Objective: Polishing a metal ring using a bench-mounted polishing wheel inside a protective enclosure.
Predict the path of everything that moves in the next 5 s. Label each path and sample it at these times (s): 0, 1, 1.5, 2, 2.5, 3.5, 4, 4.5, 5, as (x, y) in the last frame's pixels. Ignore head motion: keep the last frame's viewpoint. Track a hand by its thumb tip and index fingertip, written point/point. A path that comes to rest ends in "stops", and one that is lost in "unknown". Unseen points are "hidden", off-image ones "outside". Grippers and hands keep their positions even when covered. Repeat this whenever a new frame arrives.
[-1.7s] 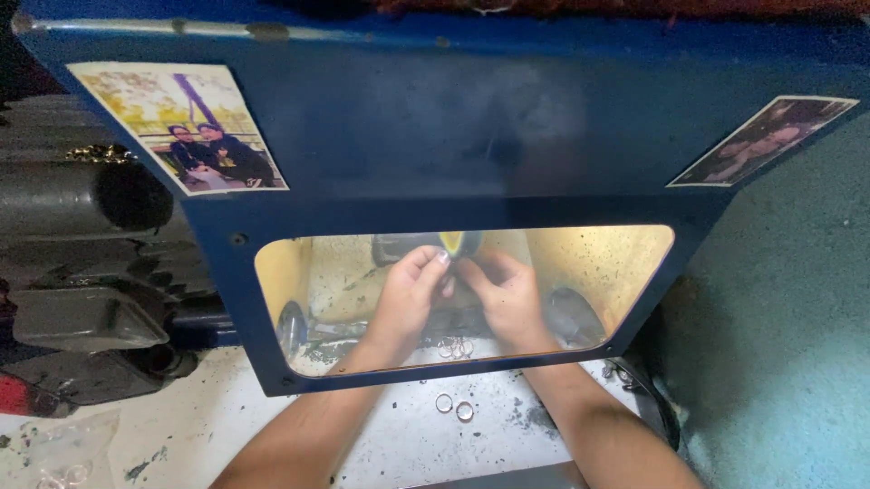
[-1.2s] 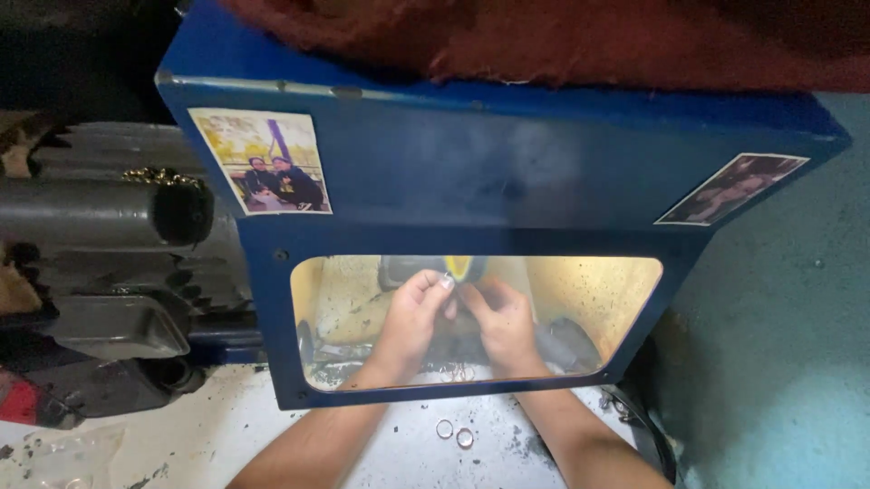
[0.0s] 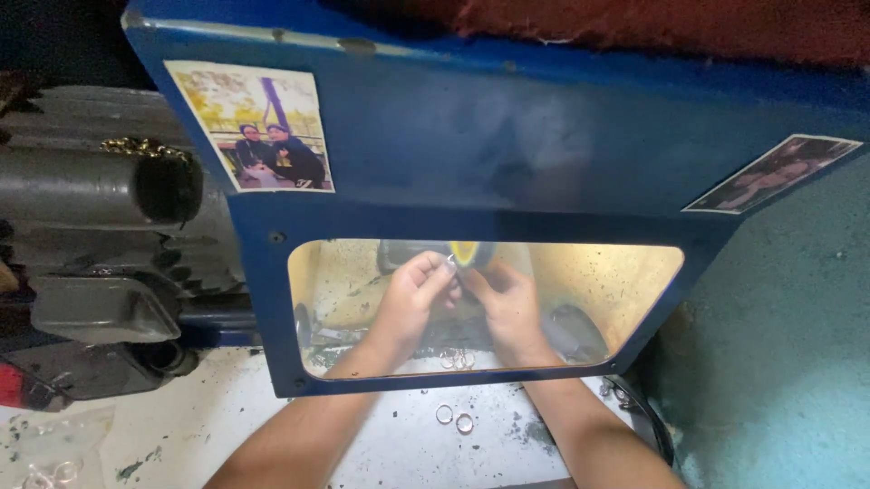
shiny metal ring: (454, 264) (459, 268) (456, 268) (462, 281) (464, 282) (451, 263) (468, 288) (452, 263) (465, 294)
left hand: (452, 265)/(457, 273) (457, 268)/(462, 274) (454, 267)/(457, 273) (464, 286)/(458, 287) (461, 285)/(456, 281) (449, 271)/(453, 266) (464, 291)/(461, 289) (447, 266)/(458, 273) (461, 293)/(460, 302)
right hand: (456, 263)/(461, 279) (463, 271)/(461, 273) (463, 267)/(463, 271) (462, 288)/(465, 278) (469, 282)/(473, 279) (453, 267)/(456, 270) (474, 287)/(473, 278) (461, 265)/(457, 273) (465, 302)/(465, 289)

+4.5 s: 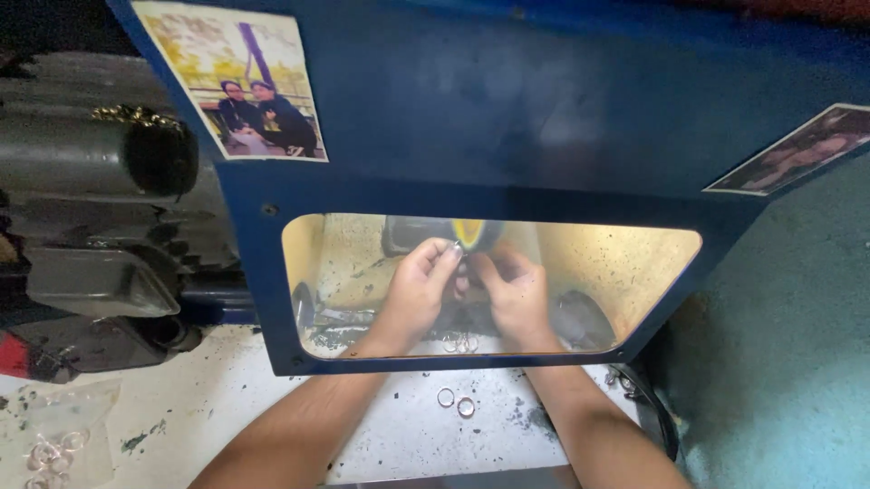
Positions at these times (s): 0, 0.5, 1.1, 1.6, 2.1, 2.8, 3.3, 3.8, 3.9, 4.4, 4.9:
shiny metal ring: (459, 249) (472, 280) (467, 285) (469, 284) (469, 278) (436, 261) (430, 258) (431, 257) (432, 257) (444, 263) (467, 264)
green polishing compound block: (472, 261) (472, 261) (472, 261) (472, 261) (472, 261) (474, 266) (471, 260) (477, 261) (471, 264) (464, 282) hidden
left hand: (454, 251)/(465, 258) (467, 278)/(467, 287) (462, 278)/(464, 277) (461, 277)/(466, 281) (465, 278)/(465, 285) (435, 254)/(441, 268) (424, 248)/(434, 260) (427, 249)/(437, 260) (426, 250)/(436, 260) (446, 260)/(451, 271) (462, 265)/(468, 265)
right hand: (469, 250)/(465, 259) (472, 288)/(472, 275) (469, 293)/(469, 287) (472, 287)/(473, 286) (485, 271)/(474, 273) (464, 280)/(468, 243) (464, 261)/(455, 260) (471, 265)/(464, 269) (465, 266)/(456, 263) (451, 293)/(461, 267) (468, 267)/(470, 260)

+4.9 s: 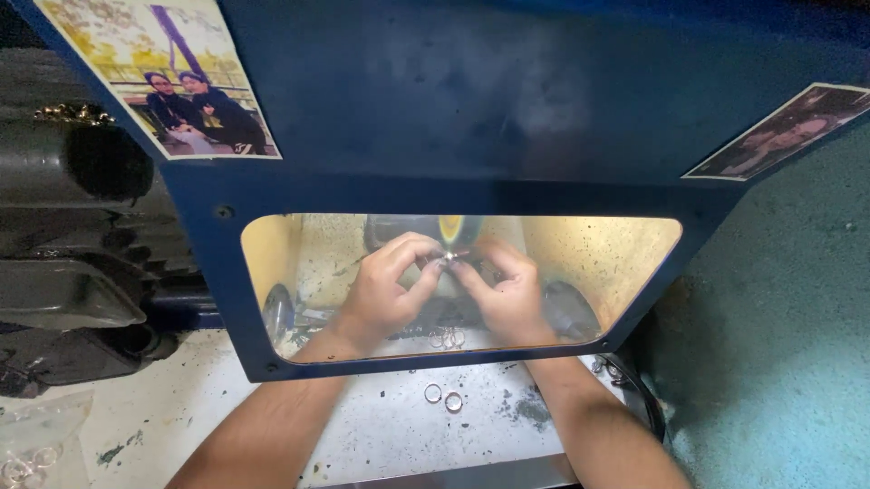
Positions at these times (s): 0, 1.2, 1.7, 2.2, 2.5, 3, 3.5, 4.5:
shiny metal ring: (447, 258) (454, 260) (452, 249) (448, 247) (449, 246) (456, 247) (467, 259) (452, 245)
left hand: (442, 259)/(448, 259) (445, 259)/(451, 255) (442, 248)/(450, 245) (439, 244)/(447, 244) (442, 249)/(447, 248) (457, 252)/(449, 258) (469, 268)/(461, 265) (443, 246)/(452, 245)
right hand: (449, 260)/(451, 253) (460, 261)/(462, 253) (453, 251)/(451, 250) (454, 246)/(450, 243) (454, 250)/(451, 248) (460, 240)/(439, 251) (473, 257)/(463, 261) (454, 249)/(450, 252)

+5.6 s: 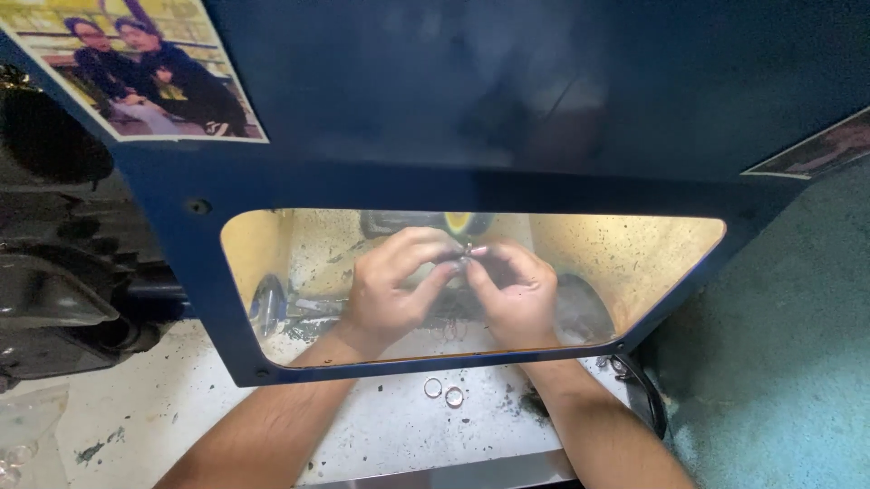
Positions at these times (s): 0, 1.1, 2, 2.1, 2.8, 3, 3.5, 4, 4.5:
shiny metal ring: (465, 253) (468, 263) (454, 240) (450, 238) (455, 240) (469, 267) (466, 270) (450, 240) (465, 273)
left hand: (461, 260)/(462, 250) (469, 277)/(463, 262) (445, 236)/(452, 235) (440, 233)/(448, 234) (442, 241)/(449, 237) (458, 264)/(464, 258) (460, 269)/(461, 262) (440, 235)/(447, 237) (456, 268)/(461, 264)
right hand: (466, 257)/(470, 250) (466, 272)/(469, 270) (454, 240)/(449, 245) (448, 239)/(442, 244) (455, 244)/(454, 254) (473, 269)/(473, 266) (470, 269)/(469, 264) (448, 237)/(441, 249) (466, 271)/(469, 267)

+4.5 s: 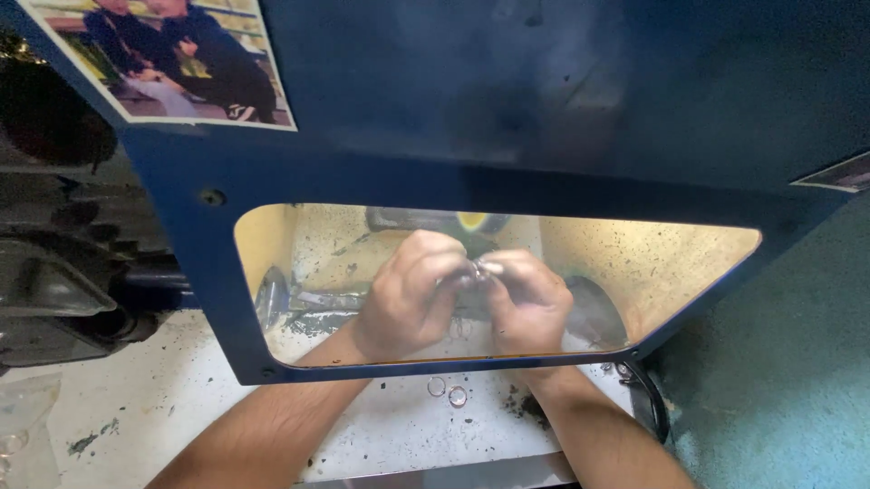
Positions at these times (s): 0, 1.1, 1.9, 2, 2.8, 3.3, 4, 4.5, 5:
shiny metal ring: (477, 272) (482, 276) (463, 236) (463, 236) (478, 262) (477, 263) (464, 237) (463, 233) (474, 258)
left hand: (469, 267)/(475, 263) (471, 273)/(478, 271) (455, 233)/(461, 232) (453, 234)/(460, 231) (465, 258)/(473, 257) (467, 260)/(474, 255) (463, 231)/(477, 236) (459, 229)/(469, 233) (464, 247)/(474, 246)
right hand: (477, 270)/(480, 265) (487, 283)/(487, 276) (465, 235)/(458, 240) (468, 237)/(463, 241) (479, 262)/(483, 258) (477, 266)/(484, 261) (454, 244)/(461, 231) (458, 239)/(463, 230) (474, 266)/(479, 260)

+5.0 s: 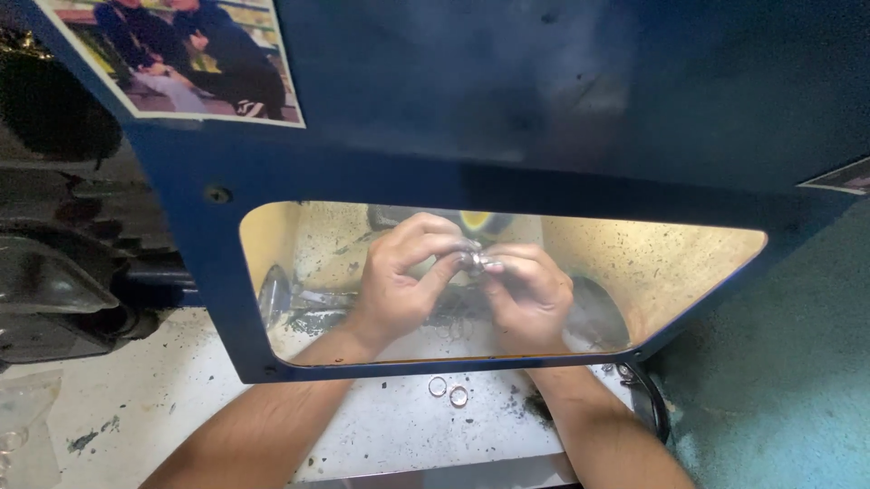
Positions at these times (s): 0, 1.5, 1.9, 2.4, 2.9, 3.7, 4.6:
shiny metal ring: (477, 259) (467, 236) (481, 261) (473, 249) stops
left hand: (467, 248)/(477, 247) (454, 232)/(465, 235) (472, 258)/(475, 253) (459, 242)/(462, 234) (467, 246)/(469, 241) stops
right hand: (476, 267)/(481, 261) (471, 234)/(467, 243) (484, 266)/(490, 260) (473, 255)/(482, 248) (473, 241)/(474, 240) (469, 243)/(472, 239) (477, 246)/(480, 248)

